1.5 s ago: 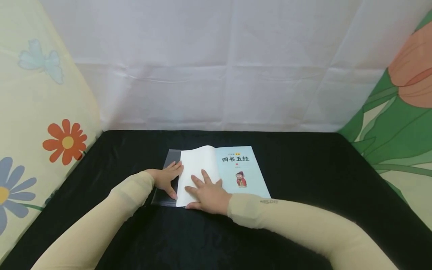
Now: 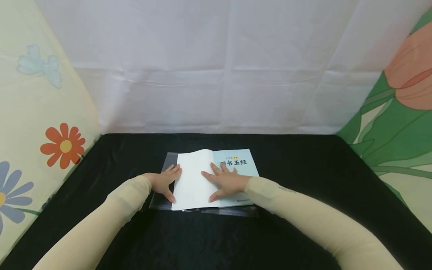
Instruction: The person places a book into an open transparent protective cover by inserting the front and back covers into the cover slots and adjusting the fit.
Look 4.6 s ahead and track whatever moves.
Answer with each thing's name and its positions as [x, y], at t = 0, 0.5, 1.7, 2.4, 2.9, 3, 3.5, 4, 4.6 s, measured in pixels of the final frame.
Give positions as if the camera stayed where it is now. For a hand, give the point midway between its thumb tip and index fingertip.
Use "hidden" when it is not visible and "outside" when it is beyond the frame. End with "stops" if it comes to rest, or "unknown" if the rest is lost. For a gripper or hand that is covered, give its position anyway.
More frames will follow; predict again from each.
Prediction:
light blue book: [215, 179] [215, 179] [211, 179] [210, 179] [209, 180] [209, 180] [206, 180] [205, 180] [202, 180]
transparent plastic book cover: [208, 191] hidden hidden [203, 191] [202, 192] [202, 192] [200, 192] stops

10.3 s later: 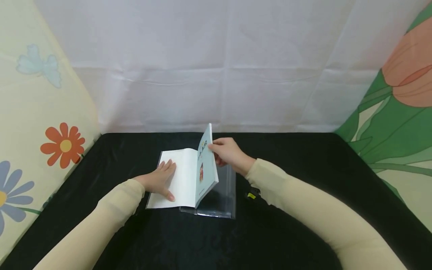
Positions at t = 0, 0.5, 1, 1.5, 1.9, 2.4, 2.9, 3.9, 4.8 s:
left hand: [184, 181] [188, 175] [194, 170] [201, 159] [205, 157] [206, 157] [207, 157] [199, 158] [192, 159]
right hand: [216, 145] [206, 145] [203, 146] [201, 147] [201, 146] [202, 147] [202, 149] [210, 151] [222, 157]

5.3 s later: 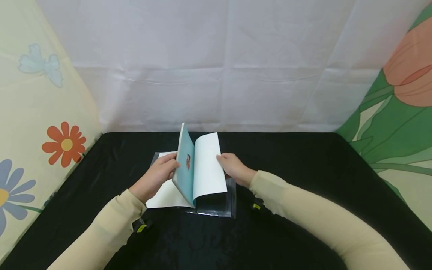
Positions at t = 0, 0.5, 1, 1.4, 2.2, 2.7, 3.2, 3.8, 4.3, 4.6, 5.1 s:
light blue book: [192, 174] [191, 174] [190, 174] [191, 174] [190, 175] [187, 175] [184, 175] stops
left hand: [190, 158] [186, 159] [178, 161] [175, 162] [168, 166] [160, 168] [155, 167] [155, 168] [154, 168] [153, 172] [181, 169]
right hand: [224, 160] [223, 162] [223, 164] [226, 168] [228, 171] [227, 172] [228, 174] stops

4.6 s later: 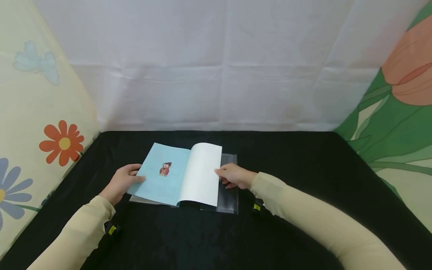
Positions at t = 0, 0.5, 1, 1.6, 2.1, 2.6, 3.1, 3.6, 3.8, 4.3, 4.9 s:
transparent plastic book cover: [190, 181] [190, 181] [190, 181] [190, 181] [203, 182] stops
left hand: [151, 171] [180, 168] [212, 167] [222, 173] unknown

